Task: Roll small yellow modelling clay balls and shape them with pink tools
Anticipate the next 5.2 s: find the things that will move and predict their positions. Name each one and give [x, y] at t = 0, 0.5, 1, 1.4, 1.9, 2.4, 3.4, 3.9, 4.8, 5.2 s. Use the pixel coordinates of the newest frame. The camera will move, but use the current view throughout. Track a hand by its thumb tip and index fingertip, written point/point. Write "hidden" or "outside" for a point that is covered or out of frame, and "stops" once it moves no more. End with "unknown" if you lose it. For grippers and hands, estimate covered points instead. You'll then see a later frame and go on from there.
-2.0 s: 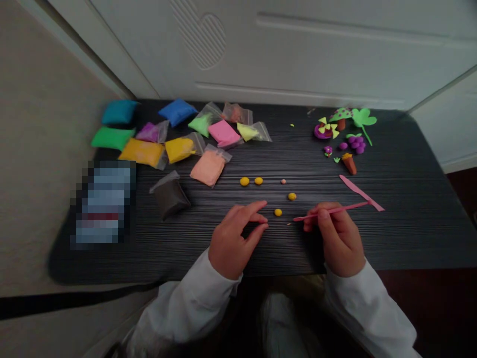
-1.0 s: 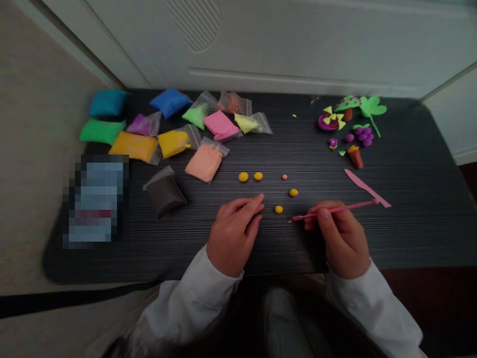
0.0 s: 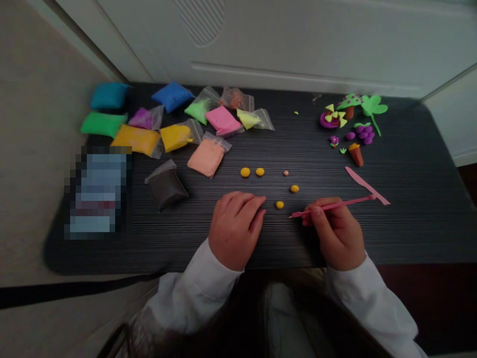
pink ball-tipped sculpting stick: [333, 205] [323, 214] [319, 213] [318, 215] [316, 217] [337, 211] [336, 211] [337, 210] [334, 214] [334, 214]
left hand: [262, 212]/[265, 198] [262, 212]/[265, 202] [257, 212]/[263, 203] [260, 213]/[264, 204] [261, 213]/[264, 204] [261, 213]/[264, 205] [288, 225]/[288, 222] [291, 230]/[291, 220] [276, 225]/[278, 220] [280, 225]/[283, 218]
right hand: [312, 210]/[309, 211] [307, 216]/[303, 217] [304, 216]/[301, 217] [303, 217]/[300, 219] [303, 218]/[299, 220] [316, 212]/[311, 213] [336, 217]/[336, 204] [336, 222]/[333, 209] [291, 221]/[289, 216] [292, 226]/[286, 222]

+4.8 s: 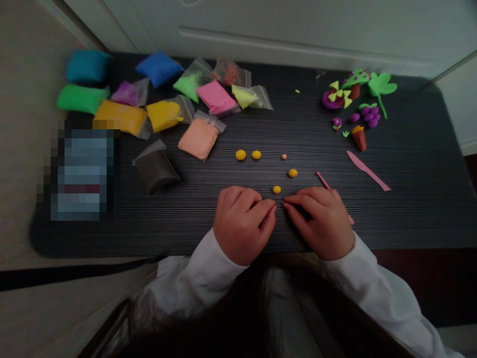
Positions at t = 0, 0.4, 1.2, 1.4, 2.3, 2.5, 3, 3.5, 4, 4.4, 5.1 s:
left hand: [272, 210]/[274, 205] [276, 210]/[279, 202] [275, 212]/[280, 208] [275, 212]/[280, 207] [272, 208]/[277, 204] [273, 209]/[278, 205] [274, 214]/[281, 210] [277, 214]/[286, 208] [275, 215]/[283, 209] [276, 213]/[284, 209] [272, 209]/[281, 207]
right hand: [288, 207]/[286, 201] [288, 211]/[283, 207] [287, 214]/[283, 211] [287, 215]/[283, 210] [292, 211]/[285, 203] [299, 213]/[290, 202] [290, 220]/[275, 211] [312, 202]/[307, 195] [310, 193]/[307, 184] [311, 194]/[309, 183] [296, 225]/[287, 207]

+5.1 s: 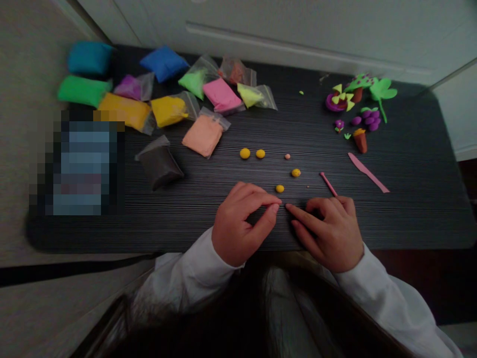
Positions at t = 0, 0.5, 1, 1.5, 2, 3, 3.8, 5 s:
right hand: [297, 224]/[289, 207] [295, 226]/[288, 208] [295, 227]/[288, 209] [299, 221]/[293, 206] [295, 212]/[290, 207] [296, 214]/[289, 210] [289, 219]/[284, 212] [286, 218]/[281, 211]

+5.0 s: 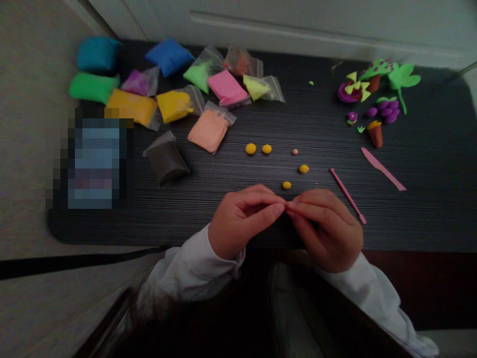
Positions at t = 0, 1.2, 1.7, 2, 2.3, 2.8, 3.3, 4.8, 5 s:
tiny peach clay bit: [287, 205] [282, 211] [279, 212] [276, 212] [274, 212] [270, 212] [289, 203] hidden hidden
right hand: [293, 216]/[288, 209] [297, 212]/[302, 209] [307, 208]/[301, 201] [295, 210]/[304, 208] [302, 209]/[304, 206] [297, 210]/[300, 202] [299, 226]/[296, 205] [303, 222]/[298, 204] [306, 221]/[301, 202]

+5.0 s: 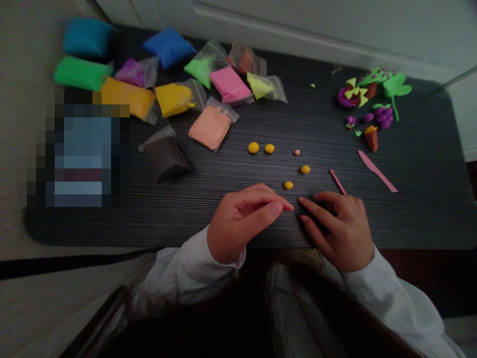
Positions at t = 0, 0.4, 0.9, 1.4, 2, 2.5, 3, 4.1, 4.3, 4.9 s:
tiny peach clay bit: hidden hidden hidden hidden hidden hidden [299, 201] [295, 208] [294, 208] [295, 216]
left hand: [281, 207]/[295, 210] [281, 208]/[295, 211] [282, 209]/[297, 212] [283, 207]/[296, 210] [282, 208]/[296, 211] [283, 207]/[296, 211] [283, 207]/[295, 211] [283, 207]/[296, 211] [283, 207]/[296, 211] [291, 213]/[299, 213]
right hand: [306, 220]/[302, 201] [308, 220]/[306, 197] [305, 221]/[301, 199] [309, 219]/[307, 197] [304, 221]/[299, 202] [308, 217]/[305, 197] [304, 225]/[298, 207] [302, 211]/[299, 203] [301, 209]/[297, 205] [303, 215]/[299, 210]

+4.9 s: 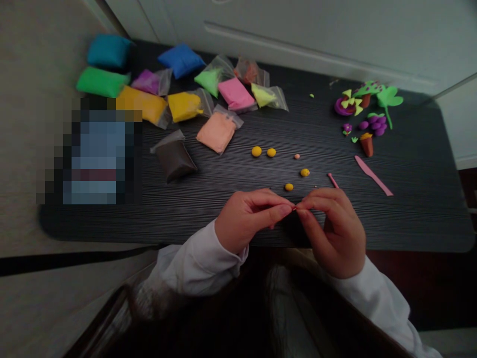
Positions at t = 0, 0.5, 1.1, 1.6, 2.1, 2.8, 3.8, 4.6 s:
tiny peach clay bit: [294, 208] [290, 207] [282, 211] [287, 206] [289, 203] [289, 200] [279, 194] [278, 186]
left hand: [291, 211]/[298, 212] [290, 212]/[294, 211] [288, 213]/[288, 220] [290, 215]/[298, 217] [282, 202]/[296, 208] [277, 197]/[290, 206] [299, 214]/[299, 215] [292, 206]/[294, 210]
right hand: [302, 214]/[299, 209] [298, 216]/[294, 210] [302, 220]/[296, 207] [295, 220]/[291, 208] [337, 199]/[341, 197] [318, 189]/[318, 187] [295, 219]/[296, 207] [296, 212]/[297, 203]

